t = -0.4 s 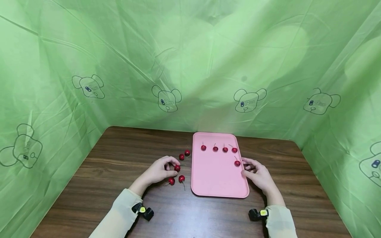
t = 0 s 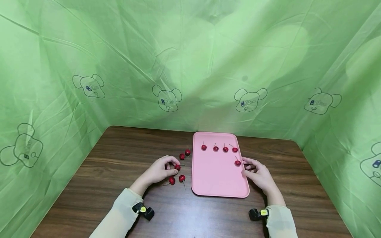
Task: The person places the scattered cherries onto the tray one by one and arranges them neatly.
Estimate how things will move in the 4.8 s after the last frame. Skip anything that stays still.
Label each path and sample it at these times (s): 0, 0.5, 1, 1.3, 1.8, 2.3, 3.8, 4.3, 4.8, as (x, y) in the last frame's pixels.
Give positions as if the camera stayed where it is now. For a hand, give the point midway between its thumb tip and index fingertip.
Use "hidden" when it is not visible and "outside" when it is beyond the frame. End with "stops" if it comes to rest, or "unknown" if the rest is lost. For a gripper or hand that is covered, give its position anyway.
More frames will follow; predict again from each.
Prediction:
red cherry: (177, 168) (176, 167) (176, 167) (176, 166) (176, 166) (175, 163) (196, 149) (208, 147) (221, 151)
left hand: (177, 170) (176, 170) (176, 169) (176, 170) (176, 168) (175, 166) (196, 151) (209, 149) (222, 153)

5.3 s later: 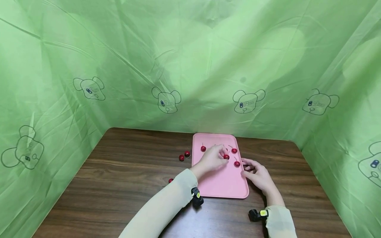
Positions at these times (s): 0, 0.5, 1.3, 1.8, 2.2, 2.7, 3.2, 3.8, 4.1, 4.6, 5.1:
left hand: (227, 160) (226, 163) (227, 163) (227, 163) (227, 163) (226, 163) (217, 150) (203, 144) (200, 145) (191, 146) (180, 149)

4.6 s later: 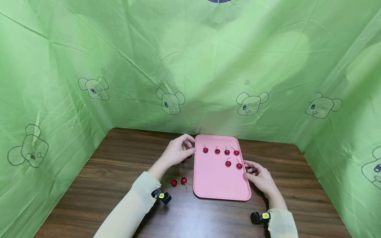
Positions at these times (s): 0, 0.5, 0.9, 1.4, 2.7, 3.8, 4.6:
left hand: (194, 147) (183, 150) (181, 153) (182, 157) (185, 163) (183, 167) (183, 165)

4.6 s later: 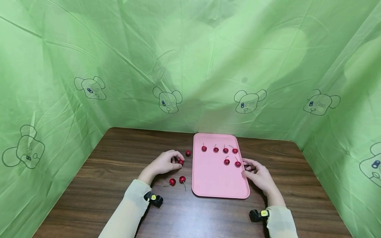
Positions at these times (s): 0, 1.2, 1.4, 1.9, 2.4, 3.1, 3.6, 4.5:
red cherry: (181, 163) (181, 161) (180, 159) (180, 157) (182, 154) (195, 147) (208, 148) (217, 157)
left hand: (181, 164) (181, 163) (181, 162) (181, 159) (183, 156) (195, 150) (208, 150) (218, 160)

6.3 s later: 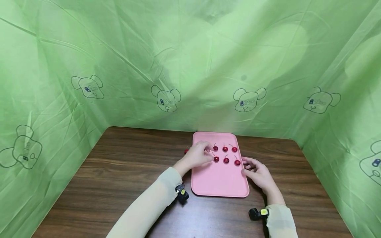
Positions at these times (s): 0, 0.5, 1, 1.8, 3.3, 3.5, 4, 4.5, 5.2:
left hand: (212, 155) (198, 148) (185, 144) (182, 152) (186, 153) (186, 154) stops

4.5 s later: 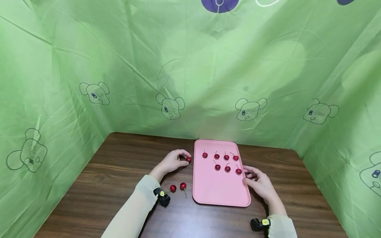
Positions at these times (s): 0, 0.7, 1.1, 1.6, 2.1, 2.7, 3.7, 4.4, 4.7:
red cherry: (188, 159) (187, 160) (186, 157) (188, 154) (199, 158) (204, 162) (204, 165) stops
left hand: (188, 161) (188, 162) (186, 159) (189, 156) (199, 160) (204, 164) (204, 167) (204, 167) (202, 164)

